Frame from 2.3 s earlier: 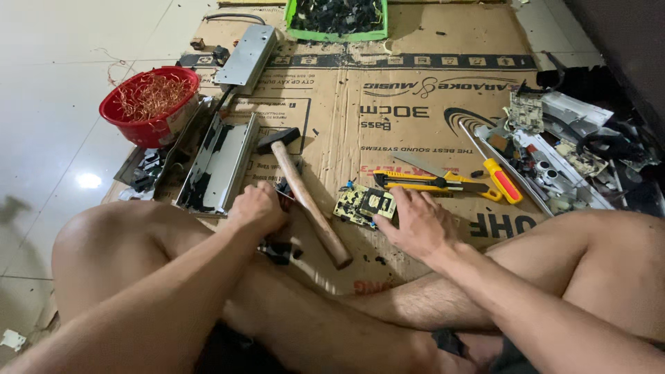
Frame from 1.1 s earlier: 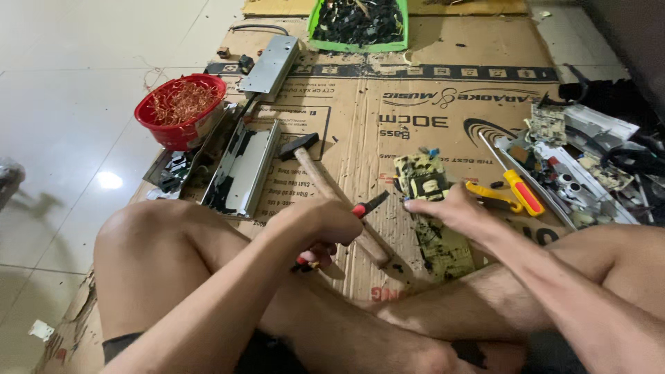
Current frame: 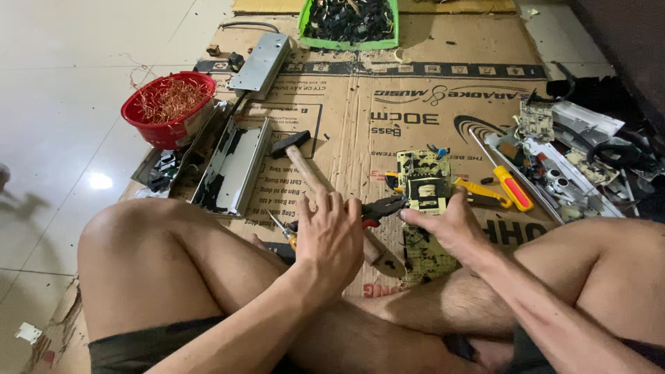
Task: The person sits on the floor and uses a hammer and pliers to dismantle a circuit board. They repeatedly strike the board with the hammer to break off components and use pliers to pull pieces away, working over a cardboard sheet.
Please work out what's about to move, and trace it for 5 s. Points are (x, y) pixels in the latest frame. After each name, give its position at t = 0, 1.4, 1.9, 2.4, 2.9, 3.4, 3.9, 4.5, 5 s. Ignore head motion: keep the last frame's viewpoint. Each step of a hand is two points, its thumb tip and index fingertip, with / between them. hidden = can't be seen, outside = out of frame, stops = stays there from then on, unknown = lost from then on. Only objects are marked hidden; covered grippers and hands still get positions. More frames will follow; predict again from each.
red and black pliers: (368, 215) (355, 213) (364, 215) (327, 201) (290, 188) (274, 196) stops
yellowish circuit board: (427, 208) (405, 202) (408, 206) (426, 218) (415, 215) (393, 210) (396, 214) (405, 199) (391, 216)
wooden-handled hammer: (317, 187) (317, 187) (317, 187) (317, 187) (317, 187) (306, 200) (295, 203) stops
left hand: (353, 229)/(347, 212) (355, 227)/(349, 222) (359, 232)/(356, 226) (321, 206)/(319, 218) (297, 201)/(276, 202) (350, 235)/(345, 223) (330, 237)/(326, 222) (336, 212)/(348, 169) (350, 232)/(349, 217)
right hand: (397, 211)/(457, 191) (399, 205)/(403, 174) (417, 211)/(405, 197) (539, 155)/(536, 154) (406, 205)/(429, 188) (389, 221)/(405, 190) (389, 205)/(399, 189) (417, 193)/(425, 216) (374, 233)/(392, 208)

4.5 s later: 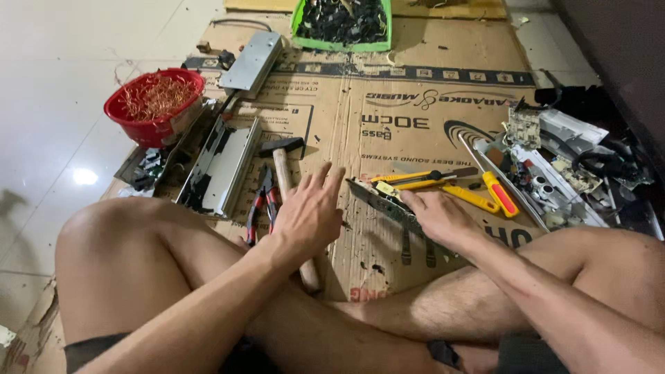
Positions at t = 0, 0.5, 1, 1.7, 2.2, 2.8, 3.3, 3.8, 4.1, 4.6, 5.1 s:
yellowish circuit board: (396, 206) (381, 223) (379, 223) (388, 219) (384, 218) (382, 216) (391, 216) (374, 202) (380, 203) (383, 210) (401, 215)
wooden-handled hammer: (289, 193) (289, 193) (289, 193) (289, 193) (289, 193) (289, 193) (289, 193) (285, 215) (287, 211) (305, 206) (305, 206)
screwdriver with amber wooden handle: (260, 254) (260, 254) (260, 254) (260, 254) (260, 254) (260, 254) (260, 254) (293, 257) (306, 258) (323, 260) (370, 178)
left hand: (326, 217)/(339, 173) (339, 237)/(339, 222) (348, 245)/(346, 225) (351, 222)/(348, 220) (340, 223)/(347, 219) (366, 239)/(351, 226) (374, 279)/(369, 241) (313, 254)/(310, 256) (299, 243)/(294, 247) (326, 251)/(325, 248) (393, 178)/(382, 183)
right hand: (408, 200)/(415, 222) (364, 239)/(383, 214) (389, 241)/(380, 206) (400, 229)/(406, 215) (396, 231)/(407, 227) (395, 222)/(409, 205) (364, 221)/(400, 220) (389, 226)/(384, 196) (400, 223)/(414, 191) (403, 233)/(417, 206) (403, 227)/(418, 202)

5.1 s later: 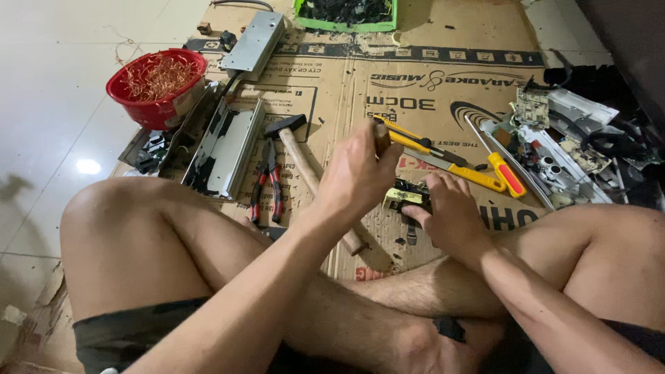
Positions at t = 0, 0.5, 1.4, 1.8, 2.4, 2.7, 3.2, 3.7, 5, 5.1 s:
yellowish circuit board: (407, 194) (408, 198) (404, 194) (410, 193) (414, 192) (412, 192) (411, 193) (403, 190) (347, 171) (345, 174)
screwdriver with amber wooden handle: (381, 143) (385, 148) (369, 150) (382, 142) (392, 146) (383, 142) (387, 138) (351, 160) (424, 141) (420, 145)
left hand: (402, 153)/(390, 158) (408, 151)/(390, 152) (395, 147)/(377, 153) (406, 146)/(387, 150) (409, 154)/(389, 155) (411, 142)/(389, 150) (410, 138)/(392, 143) (369, 144)/(354, 156) (439, 150)/(418, 149) (438, 152)/(419, 151)
right hand: (409, 207)/(425, 182) (407, 209)/(424, 186) (411, 208)/(421, 184) (408, 206)/(422, 182) (408, 207)/(425, 184) (406, 203)/(424, 187) (406, 206)/(424, 185) (407, 206)/(424, 186) (418, 185)/(418, 189) (418, 188)/(419, 192)

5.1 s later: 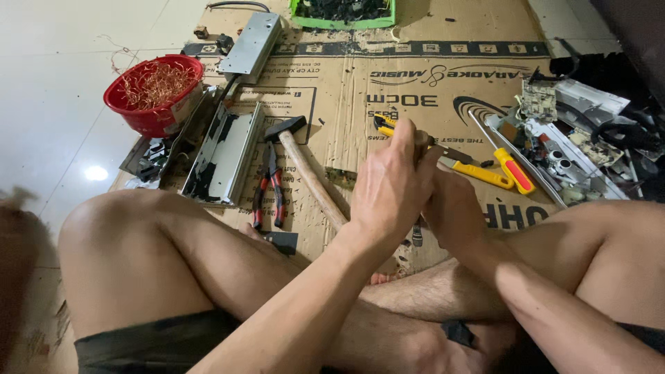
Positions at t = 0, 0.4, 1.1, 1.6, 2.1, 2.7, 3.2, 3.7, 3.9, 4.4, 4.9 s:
yellowish circuit board: (345, 176) (337, 173) (385, 184) (391, 187) (350, 172) (341, 170) (334, 170) (360, 184) (338, 183) (360, 191) (384, 199)
wooden-handled hammer: (316, 188) (316, 188) (296, 187) (331, 189) (402, 166) (409, 141) (390, 148) (409, 172) (408, 156) (384, 162) (312, 134)
screwdriver with amber wooden handle: (420, 148) (429, 148) (431, 152) (431, 152) (443, 136) (437, 141) (433, 145) (428, 145) (426, 145) (421, 145) (413, 152)
left hand: (440, 152)/(420, 152) (450, 144)/(415, 142) (319, 189)/(294, 190) (354, 144)/(355, 170) (418, 170)/(389, 200) (423, 154)/(396, 195) (414, 151)/(387, 189) (420, 192)/(393, 216) (427, 171)/(395, 199) (401, 164)/(382, 201) (324, 149)/(312, 172)
right hand: (420, 187)/(422, 192) (418, 177)/(419, 189) (412, 175)/(421, 193) (417, 176)/(425, 189) (426, 175)/(427, 187) (420, 180)/(427, 190) (430, 181)/(433, 194) (416, 181)/(423, 194) (429, 182)/(428, 191) (417, 184)/(420, 195) (420, 193)/(421, 191)

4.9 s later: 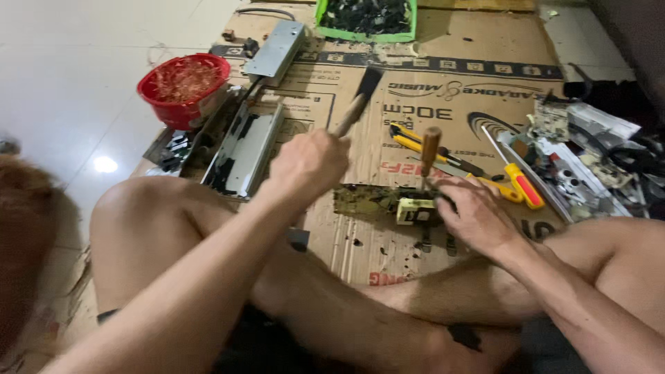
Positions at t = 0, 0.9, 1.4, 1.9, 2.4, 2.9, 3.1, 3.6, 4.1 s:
yellowish circuit board: (397, 204) (425, 216) (416, 213) (409, 207) (404, 185) (419, 201) (426, 202) (428, 209) (423, 205)
wooden-handled hammer: (335, 135) (306, 190) stops
screwdriver with amber wooden handle: (428, 159) (452, 201) (412, 206) (409, 209) (416, 202) (423, 195) (426, 195) (424, 198) (422, 200)
left hand: (345, 150)/(330, 172) (438, 187)/(429, 193) (402, 208)/(402, 210) (401, 212)/(400, 210) (410, 256)/(407, 246) (402, 202)/(401, 211) (405, 196)/(399, 201) (404, 193)/(399, 201) (403, 206)/(399, 213)
right hand: (434, 199)/(434, 197) (437, 203)/(453, 218) (436, 206)/(439, 208) (434, 197)/(441, 199) (437, 190)/(448, 180) (432, 206)/(431, 206) (434, 204)/(431, 206) (426, 212)/(424, 210) (426, 222)/(428, 201)

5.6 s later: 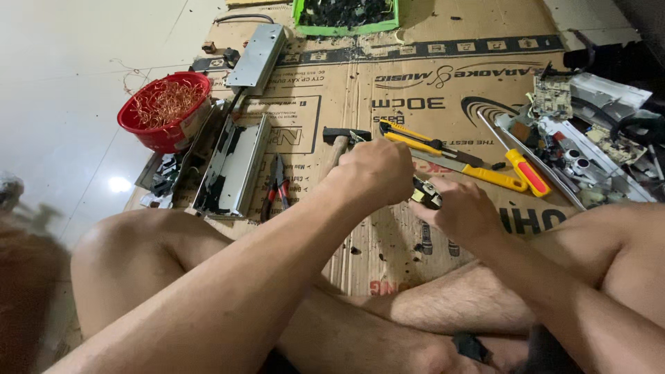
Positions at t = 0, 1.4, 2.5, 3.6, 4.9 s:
yellowish circuit board: (420, 188) (408, 164) (402, 165) (418, 193) (410, 170)
left hand: (399, 174)/(399, 181) (415, 198)/(430, 204) (419, 195)/(420, 193) (413, 171)/(397, 172) (401, 190)/(402, 197)
right hand: (413, 207)/(433, 192) (416, 192)/(442, 193) (417, 194)/(432, 186) (407, 205)/(430, 195) (414, 207)/(434, 195)

